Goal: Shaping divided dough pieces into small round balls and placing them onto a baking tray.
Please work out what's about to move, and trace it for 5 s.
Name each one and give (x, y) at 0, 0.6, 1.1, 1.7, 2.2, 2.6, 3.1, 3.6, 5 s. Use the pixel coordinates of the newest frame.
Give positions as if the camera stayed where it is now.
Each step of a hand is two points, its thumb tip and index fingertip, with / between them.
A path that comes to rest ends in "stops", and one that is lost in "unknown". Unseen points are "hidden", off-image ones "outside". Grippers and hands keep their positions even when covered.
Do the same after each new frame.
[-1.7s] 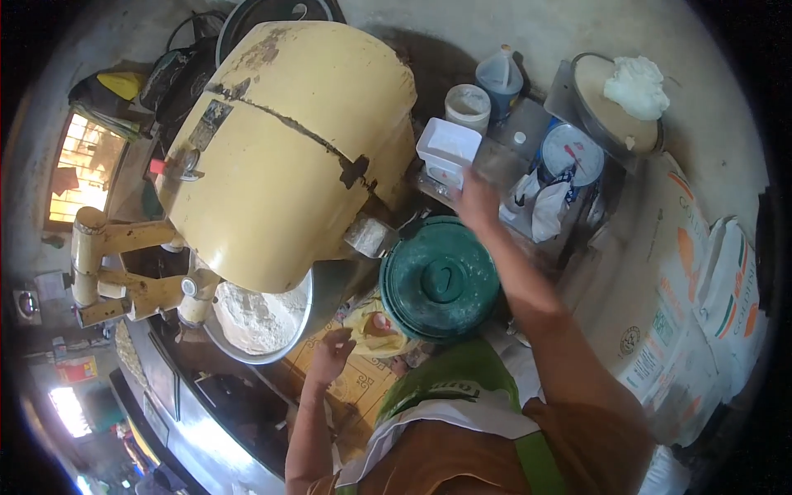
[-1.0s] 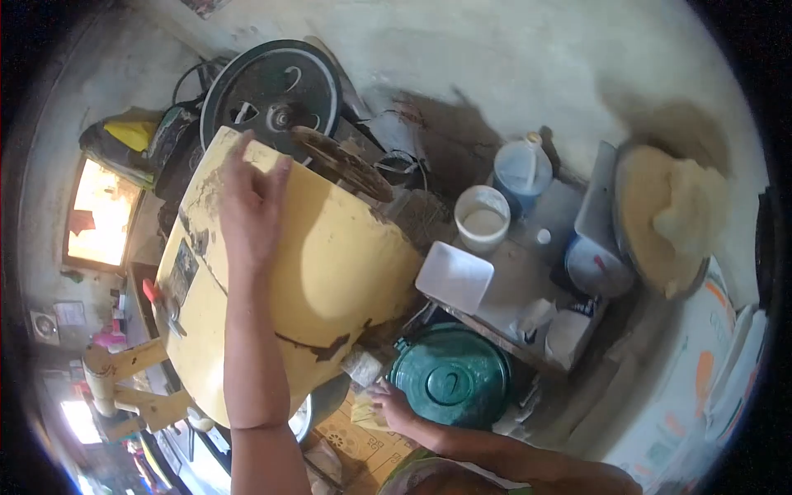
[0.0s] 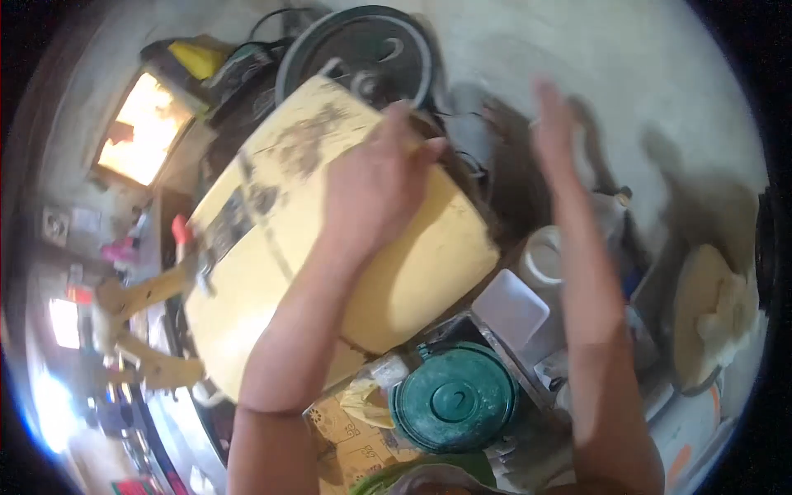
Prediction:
metal baking tray: hidden (166, 354) (166, 354) (166, 354) (166, 354) (164, 354) (183, 359) (171, 357) (169, 360)
left hand: (423, 149)/(390, 122) (440, 394)/(449, 366) (303, 466)/(302, 455) (244, 454)/(242, 445) (166, 367)/(172, 359) (168, 362)/(174, 362) (194, 378)/(203, 393) (168, 338)/(166, 351) (168, 319)/(166, 320)
right hand: (518, 111)/(513, 98) (538, 382)/(541, 372) (385, 464)/(388, 457) (264, 447)/(266, 440) (169, 369)/(165, 361) (181, 313)/(176, 302) (180, 319)/(181, 316) (170, 292)/(163, 295) (167, 286)/(166, 286)

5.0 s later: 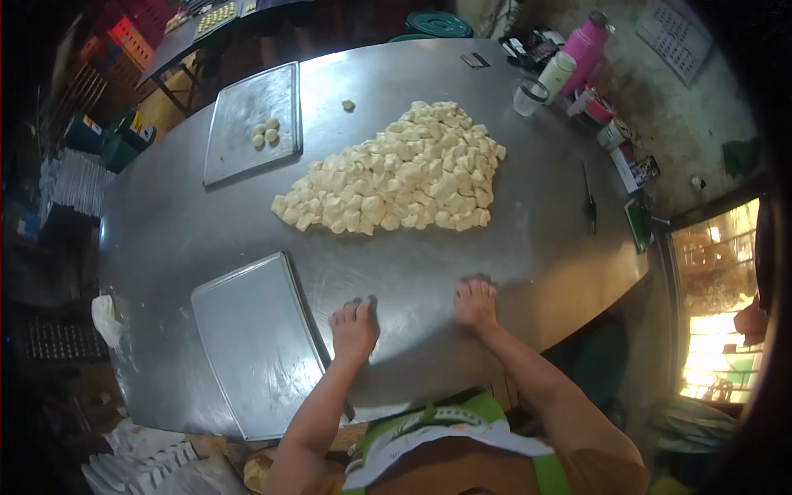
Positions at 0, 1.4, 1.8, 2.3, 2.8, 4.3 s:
dough ball: (355, 318) (340, 302) (251, 304) (258, 301) stops
dough ball: (474, 297) (382, 272) (263, 304) (275, 297) stops
left hand: (369, 312)/(366, 301) (342, 311)/(342, 301) (259, 307)/(250, 294) (466, 347)/(474, 316) (529, 204)/(522, 193) (379, 300)/(380, 288)
right hand: (455, 300)/(456, 292) (390, 281)/(384, 265) (286, 310)/(282, 286) (509, 217)/(524, 198) (532, 205)/(529, 188) (433, 279)/(432, 276)

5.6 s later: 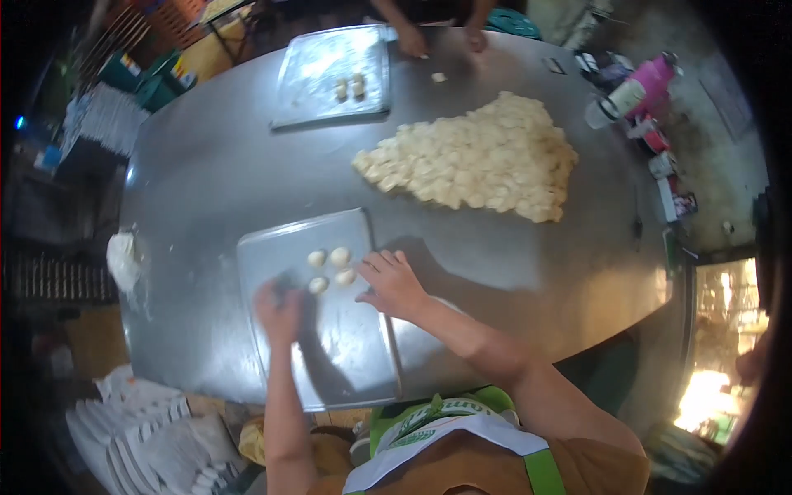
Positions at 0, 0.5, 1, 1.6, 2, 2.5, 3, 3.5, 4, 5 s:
dough ball: hidden hidden (456, 226) (431, 281) (430, 293) (434, 285) (332, 305) (337, 301) stops
dough ball: hidden (527, 154) (538, 332) (526, 278) (519, 276) (492, 272) (367, 298) stops
dough ball: hidden hidden hidden hidden hidden hidden hidden (491, 165) (449, 291) (485, 232)
dough ball: hidden hidden hidden hidden hidden hidden hidden (522, 191) (527, 339) (501, 301)
left hand: (297, 295)/(279, 286) (366, 214)/(362, 205) (454, 235)/(453, 225) (445, 281)/(445, 270) (441, 293)/(442, 284) (427, 293)/(433, 275) (338, 319)/(323, 302) (474, 185)/(479, 172) (432, 292)/(432, 282) (440, 226)/(439, 213)
right hand: (373, 284)/(376, 273) (514, 158)/(518, 153) (523, 336)/(529, 330) (496, 279)/(494, 276) (494, 276)/(491, 268) (477, 276)/(477, 262) (395, 279)/(395, 272) (512, 192)/(513, 186) (527, 340)/(534, 332) (493, 300)/(498, 297)

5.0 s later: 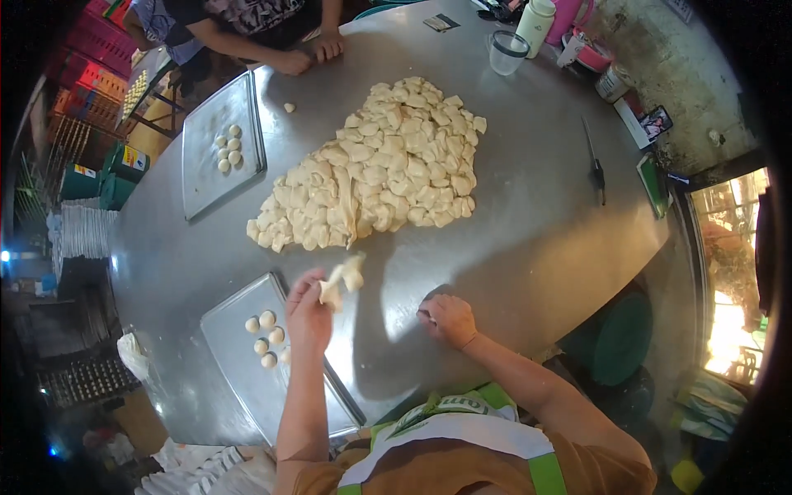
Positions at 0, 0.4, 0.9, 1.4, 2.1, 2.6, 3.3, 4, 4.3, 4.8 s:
dough ball: (337, 285) (329, 337) (361, 315) (361, 298) (368, 272) (278, 374) (275, 380) stops
dough ball: (432, 314) (458, 311) (488, 306) (459, 260) (407, 258) (297, 373) stops
dough ball: hidden hidden hidden hidden hidden hidden (386, 171) (356, 302) (361, 330) (345, 300)
dough ball: hidden hidden hidden hidden hidden hidden (418, 161) (456, 281) (457, 307) (437, 256)
left hand: (312, 281)/(309, 266) (323, 319)/(328, 311) (379, 307)/(374, 301) (379, 295)/(378, 284) (385, 266)/(382, 258) (293, 378)/(282, 367) (397, 185)/(399, 168) (376, 297)/(368, 288) (384, 317)/(384, 305) (363, 292)/(359, 280)
right hand: (422, 315)/(426, 311) (389, 247)/(391, 226) (473, 295)/(477, 288) (444, 273)/(441, 266) (399, 256)/(398, 243) (320, 369)/(310, 361) (421, 166)/(426, 158) (442, 279)/(446, 269) (434, 303)/(430, 295) (421, 264)/(421, 256)

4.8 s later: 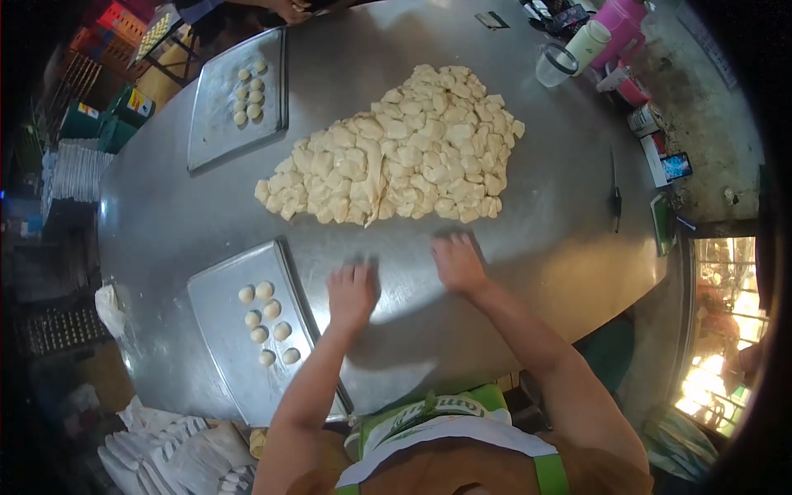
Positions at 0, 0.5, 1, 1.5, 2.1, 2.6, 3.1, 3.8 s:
dough ball: (354, 282) (338, 348) (274, 372) stops
dough ball: (455, 252) (371, 323) (295, 372) stops
dough ball: hidden hidden hidden (434, 169) (376, 275) (388, 284) (380, 271) (287, 384)
dough ball: hidden hidden hidden (461, 236) (459, 264) (430, 262) (439, 254) (306, 385)
left hand: (371, 276)/(369, 263) (337, 353)/(335, 339) (286, 376)/(269, 366) (437, 176)/(437, 163) (392, 277)/(388, 266) (400, 278)/(398, 271) (389, 266)/(388, 262) (295, 392)/(282, 379)
right hand: (433, 257)/(434, 249) (385, 324)/(377, 311) (372, 330)/(374, 325) (457, 239)/(467, 231) (444, 267)/(449, 260) (424, 264)/(422, 258) (427, 251)/(430, 245) (338, 368)/(334, 358)

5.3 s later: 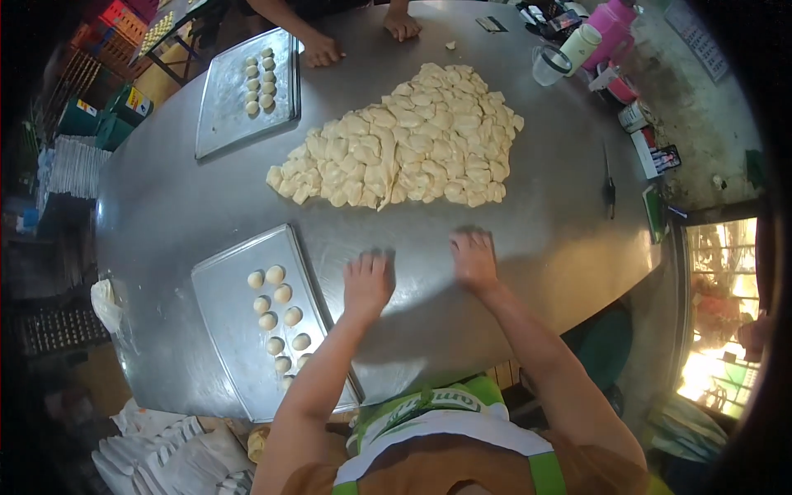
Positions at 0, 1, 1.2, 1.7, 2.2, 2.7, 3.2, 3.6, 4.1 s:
dough ball: (370, 272) (251, 316) (225, 288) (220, 292) stops
dough ball: (470, 251) (291, 276) (241, 278) (237, 284) stops
dough ball: hidden hidden hidden hidden (402, 234) (408, 290) (396, 294) (392, 288) (401, 285)
dough ball: hidden hidden hidden (446, 171) (507, 305) (452, 271) (435, 284) (431, 267) (436, 248)
left hand: (392, 273)/(390, 264) (263, 303)/(256, 295) (229, 291)/(221, 283) (335, 260)/(329, 249) (401, 242)/(397, 233) (417, 290)/(419, 276) (405, 286)/(406, 276) (398, 281)/(398, 273) (410, 285)/(410, 276)
right hand: (446, 250)/(445, 244) (301, 280)/(292, 269) (247, 281)/(240, 275) (446, 168)/(444, 157) (502, 305)/(506, 298) (444, 272)/(442, 265) (434, 276)/(430, 269) (422, 262)/(417, 256) (427, 247)/(426, 234)

